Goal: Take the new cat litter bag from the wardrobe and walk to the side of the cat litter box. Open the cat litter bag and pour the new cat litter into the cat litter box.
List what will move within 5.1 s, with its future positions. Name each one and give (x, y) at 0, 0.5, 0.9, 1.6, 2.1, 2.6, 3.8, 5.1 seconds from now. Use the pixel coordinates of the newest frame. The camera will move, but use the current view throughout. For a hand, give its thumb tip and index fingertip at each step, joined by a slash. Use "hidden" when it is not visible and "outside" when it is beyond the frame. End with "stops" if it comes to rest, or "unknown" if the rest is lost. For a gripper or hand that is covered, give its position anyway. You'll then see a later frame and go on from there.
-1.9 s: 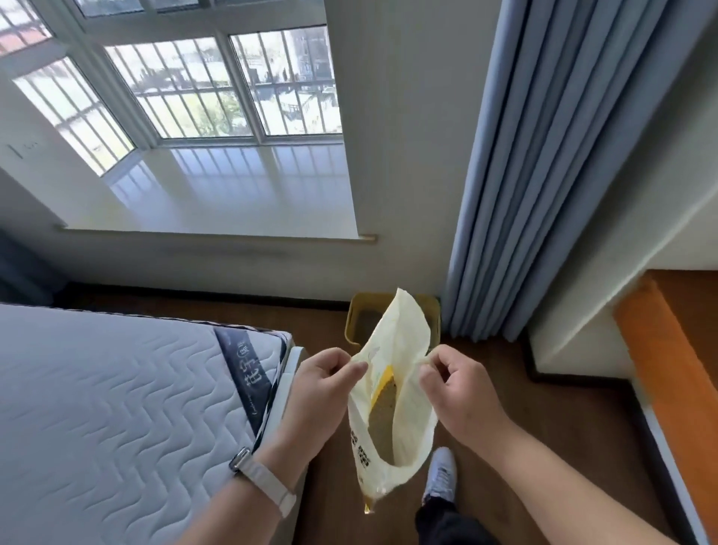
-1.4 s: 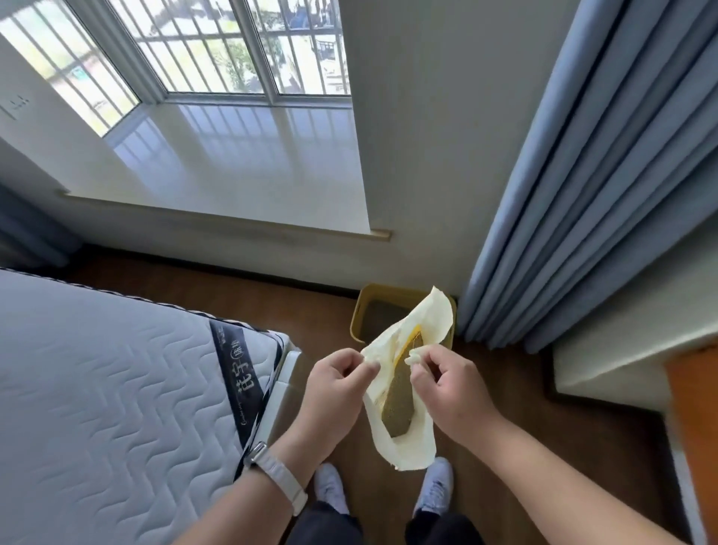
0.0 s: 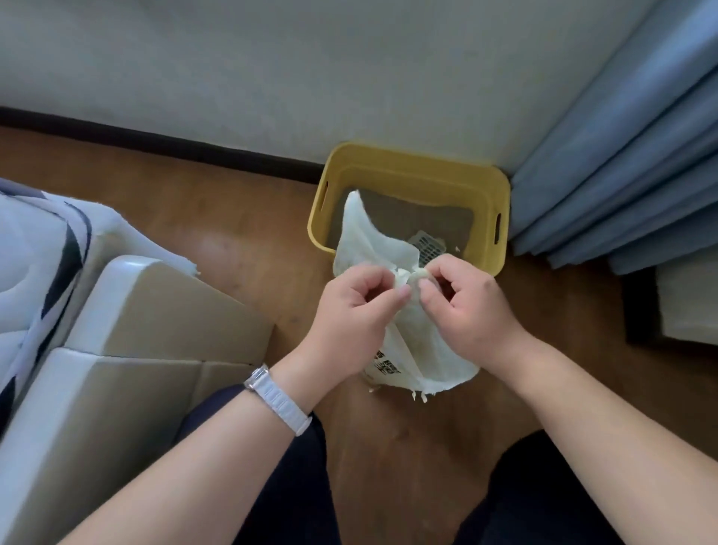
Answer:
cream and yellow cat litter bag: (402, 320) (429, 323) (433, 325) (416, 304) (427, 299) (420, 304) (435, 290) (408, 272)
left hand: (405, 288)/(385, 308) (432, 272)/(427, 275) (439, 278)/(428, 274) (413, 241)/(394, 255) (448, 288)/(433, 242) (430, 277)/(428, 248) (407, 234)/(407, 197) (406, 223)/(396, 224)
right hand: (421, 278)/(429, 294) (439, 279)/(448, 290) (440, 280)/(448, 294) (436, 319)/(430, 300) (438, 257)/(434, 273) (429, 265)/(430, 276) (450, 270)/(465, 291) (432, 308)/(455, 304)

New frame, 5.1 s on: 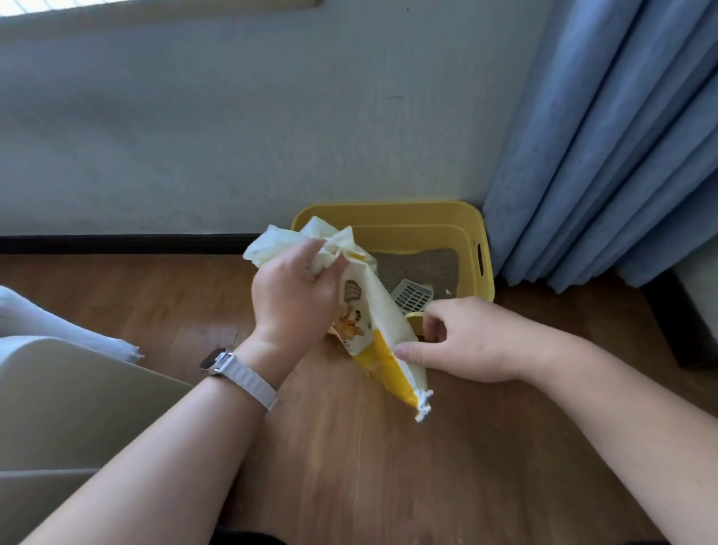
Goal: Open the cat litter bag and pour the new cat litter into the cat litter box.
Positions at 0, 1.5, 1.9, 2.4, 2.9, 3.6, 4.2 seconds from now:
cream and yellow cat litter bag: (359, 309) (436, 341) (406, 300) (408, 262) (466, 284) (492, 238) (467, 216)
left hand: (342, 252)/(335, 256) (419, 307)/(402, 307) (389, 260)/(374, 268) (373, 216)/(356, 193) (449, 255)/(463, 223) (463, 200)/(454, 210) (429, 182)/(424, 180)
right hand: (390, 347)/(427, 340) (426, 266)/(435, 292) (433, 276)/(440, 275) (466, 326)/(480, 332) (504, 294)/(509, 307) (558, 219)/(558, 227) (553, 179)/(557, 195)

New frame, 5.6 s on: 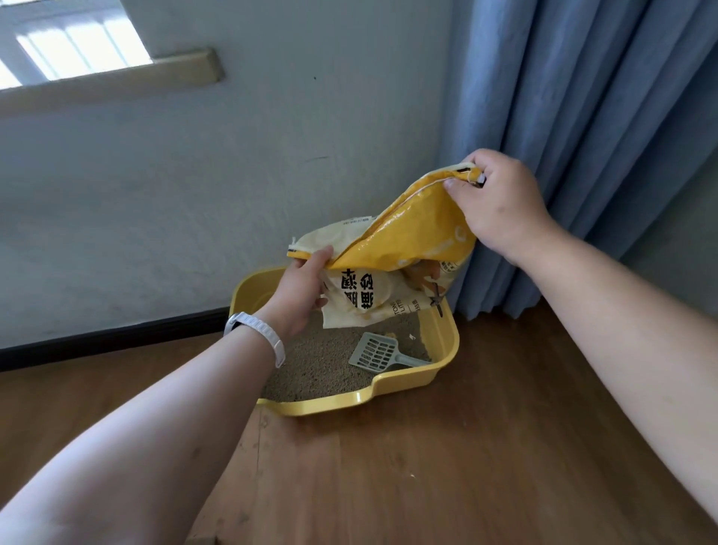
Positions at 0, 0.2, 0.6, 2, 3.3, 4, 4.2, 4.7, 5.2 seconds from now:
cream and yellow cat litter bag: (393, 249) (391, 251) (389, 253) (457, 236) (471, 231) (424, 236) (400, 241) (413, 245) (483, 236)
left hand: (330, 247)/(328, 254) (328, 248)/(328, 257) (326, 252)/(330, 266) (379, 233)/(402, 249) (384, 234)/(411, 246) (339, 238)/(362, 257) (314, 246)/(339, 264) (327, 249)/(350, 266) (398, 234)/(414, 252)
right hand: (448, 171)/(454, 181) (446, 170)/(453, 181) (440, 172)/(449, 183) (521, 156)/(526, 167) (529, 142)/(532, 147) (484, 137)/(492, 142) (450, 144)/(459, 150) (465, 154)/(474, 160) (564, 144)/(567, 152)

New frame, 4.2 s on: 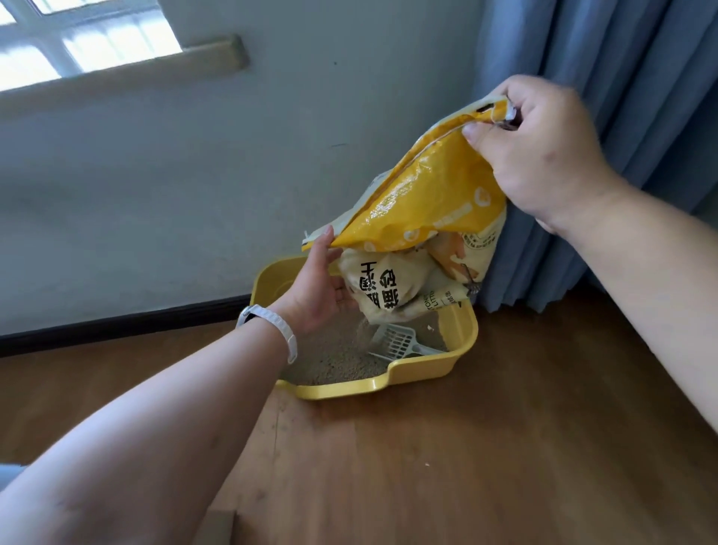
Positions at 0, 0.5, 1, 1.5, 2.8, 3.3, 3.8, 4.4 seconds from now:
cream and yellow cat litter bag: (417, 222) (430, 227) (503, 218) (527, 244) (553, 312) (558, 303) (568, 293) (554, 278)
left hand: (332, 229)/(357, 249) (344, 233)/(368, 251) (415, 218)/(432, 237) (444, 226)/(441, 221) (504, 231)/(514, 225) (495, 231)/(516, 228) (520, 234)/(544, 230) (495, 223)/(479, 208)
right hand: (469, 119)/(478, 126) (484, 130)/(494, 137) (590, 117)/(593, 126) (626, 179)/(628, 184) (525, 268)/(540, 238) (607, 316)/(606, 272) (544, 260)/(571, 203) (561, 233)/(577, 242)

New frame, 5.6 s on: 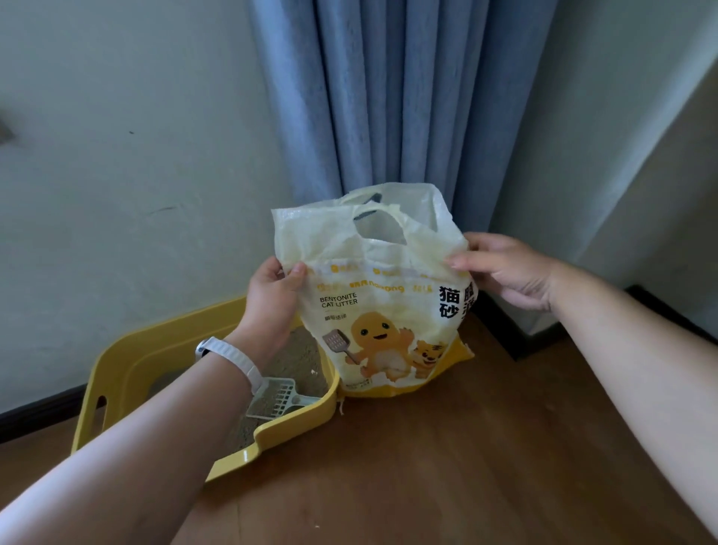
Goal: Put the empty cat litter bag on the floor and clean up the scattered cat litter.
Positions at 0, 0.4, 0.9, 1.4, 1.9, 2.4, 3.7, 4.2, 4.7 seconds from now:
cream and yellow cat litter bag: (379, 292) (388, 287) (392, 268) (342, 202) (222, 204) outside outside outside outside
left hand: (300, 267)/(306, 260) (301, 267)/(305, 258) (283, 243)/(295, 252) (188, 160)/(198, 173) outside unknown
right hand: (437, 269)/(432, 253) (472, 228)/(468, 238) (486, 164)/(469, 197) (431, 24)/(437, 103) outside outside outside outside outside

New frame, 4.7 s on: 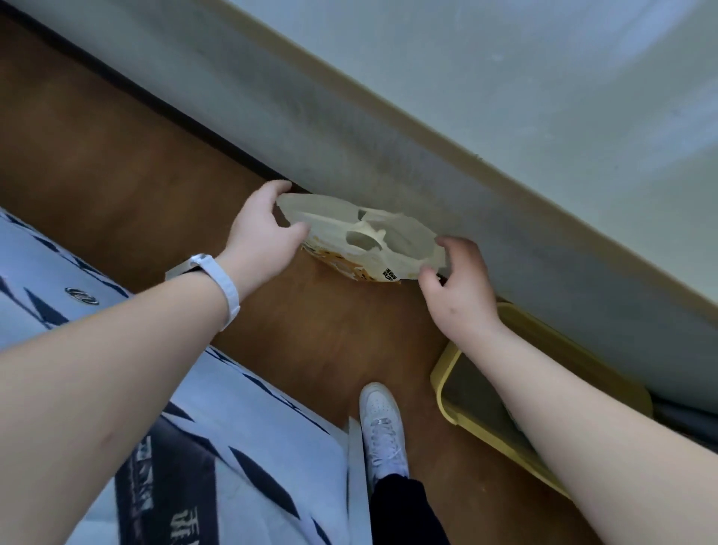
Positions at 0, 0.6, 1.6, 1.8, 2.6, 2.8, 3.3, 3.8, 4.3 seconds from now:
cream and yellow cat litter bag: (359, 239) (324, 310) (324, 310) (324, 310) (324, 310) (324, 310) (324, 310) (324, 310) hidden
left hand: (305, 217)/(287, 177) (338, 419)/(341, 352) outside outside outside outside/(429, 520) (415, 497)/(410, 465) (413, 496)/(407, 463) (412, 492)/(412, 470)
right hand: (425, 261)/(438, 235) (446, 429)/(460, 378) outside outside outside outside/(496, 534) (454, 501)/(459, 474) (429, 462)/(431, 440) (434, 455)/(434, 450)

